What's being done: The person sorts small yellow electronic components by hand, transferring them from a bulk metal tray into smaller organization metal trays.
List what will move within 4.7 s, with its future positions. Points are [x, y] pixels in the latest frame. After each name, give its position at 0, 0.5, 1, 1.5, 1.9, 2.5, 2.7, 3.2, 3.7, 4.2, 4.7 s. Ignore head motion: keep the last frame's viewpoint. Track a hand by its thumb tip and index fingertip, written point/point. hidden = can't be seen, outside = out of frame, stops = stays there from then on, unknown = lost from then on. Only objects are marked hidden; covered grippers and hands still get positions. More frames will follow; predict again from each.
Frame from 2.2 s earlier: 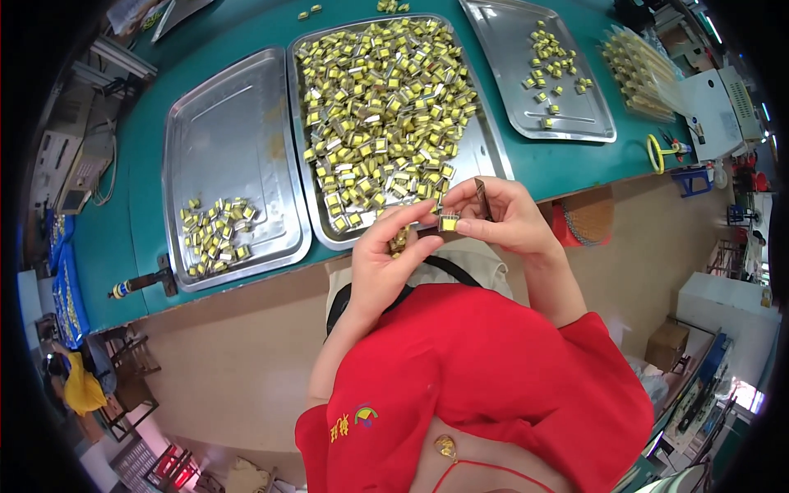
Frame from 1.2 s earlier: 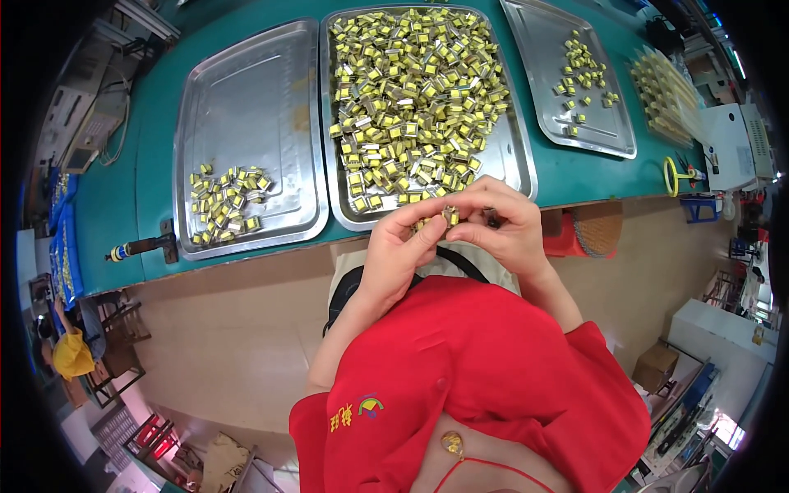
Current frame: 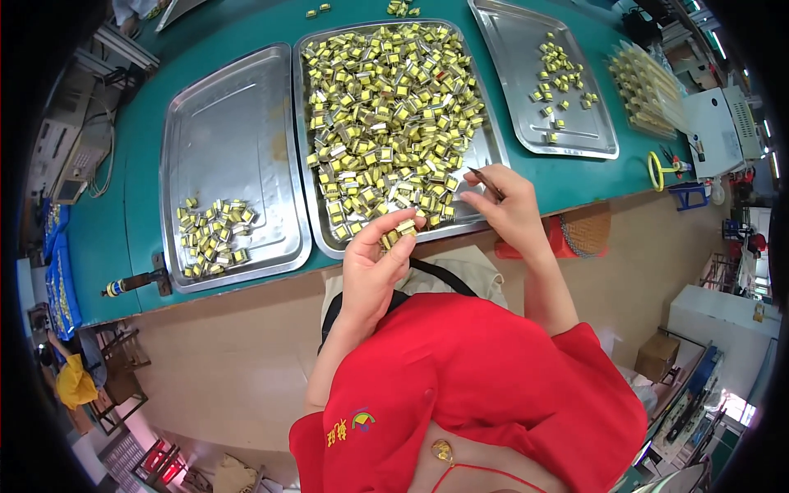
dark metal tweezers: [487, 184] [490, 178] [492, 192] [478, 215] [475, 212] [469, 212] [466, 214] [465, 216] [472, 194] [482, 193] [512, 199]
handful of yellow components: [393, 235] [391, 239] [387, 253] [401, 239] [398, 236] [397, 259] [401, 235] [400, 241] [375, 234] hidden hidden
small yellow component: hidden [465, 185] [456, 204] [435, 228] [431, 224] [427, 226] [422, 225] [423, 232] [394, 218] hidden hidden
left hand: [411, 241]/[410, 211] [416, 240]/[414, 211] [399, 233]/[404, 216] [426, 241]/[418, 221] [419, 234]/[419, 215] [409, 232]/[423, 210] [420, 238]/[420, 212] [427, 246]/[423, 216] [395, 235]/[390, 206] [231, 211]/[222, 201] [241, 206]/[225, 193]
right hand: [467, 197]/[472, 180] [471, 193]/[475, 175] [461, 217]/[461, 193] [445, 242]/[441, 214] [436, 241]/[436, 208] [434, 238]/[431, 210] [433, 235]/[429, 211] [435, 234]/[436, 223] [470, 204]/[462, 199] [466, 198]/[467, 196] [494, 200]/[498, 200]

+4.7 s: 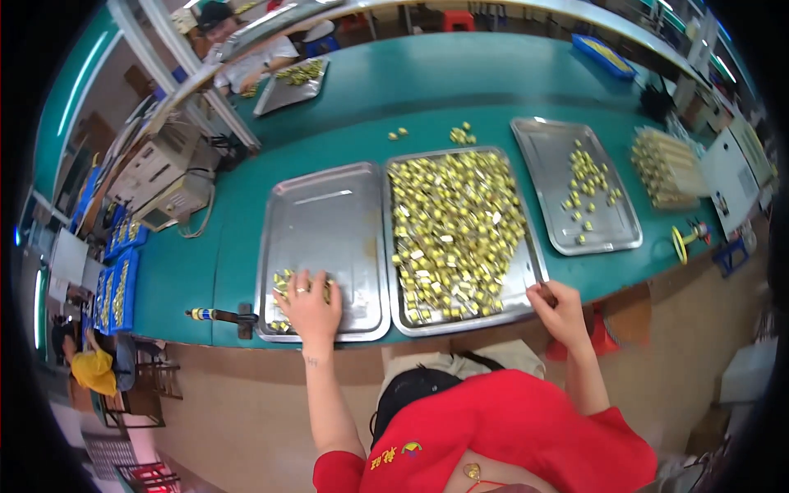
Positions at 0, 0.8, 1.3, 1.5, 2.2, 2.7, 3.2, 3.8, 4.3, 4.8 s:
dark metal tweezers: [546, 292] [516, 258] [541, 259] [513, 304] [492, 319] [491, 318] [486, 325] [492, 318] [498, 329] [492, 299]
small yellow component: hidden hidden hidden [485, 319] [466, 338] [463, 331] [458, 337] [462, 329] [468, 342] [464, 317]
left hand: [332, 285]/[320, 272] [474, 316]/[483, 298] [487, 305]/[498, 285] [477, 328]/[484, 302] [465, 350]/[460, 333] [453, 337]/[454, 327] [448, 341]/[450, 335] [453, 330]/[454, 328] [459, 343]/[457, 340] [454, 328]/[454, 314]
right hand: [532, 294]/[535, 294] [516, 266]/[518, 257] [523, 277]/[523, 267] [496, 315]/[489, 307] [474, 343]/[466, 328] [468, 336]/[461, 320] [462, 344]/[452, 324] [467, 337]/[459, 319] [474, 350]/[465, 330] [468, 326]/[462, 305]

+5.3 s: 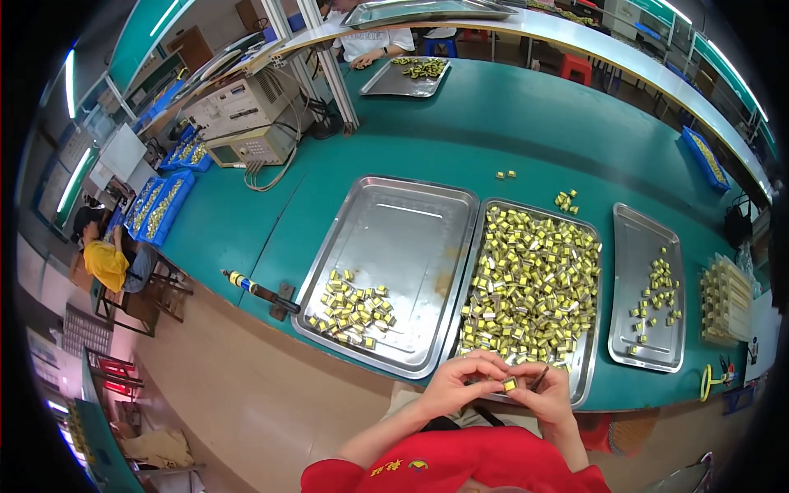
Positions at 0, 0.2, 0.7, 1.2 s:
dark metal tweezers: [539, 378] [541, 367] [562, 307] [553, 286]
small yellow component: [509, 385] [514, 370] [536, 308] [521, 290]
left hand: [494, 389]/[501, 380] [501, 374]/[507, 364] [525, 308]/[529, 300] [513, 303]/[516, 279]
right hand: [509, 393]/[510, 371] [513, 379]/[516, 356] [531, 319]/[538, 297] [521, 301]/[523, 281]

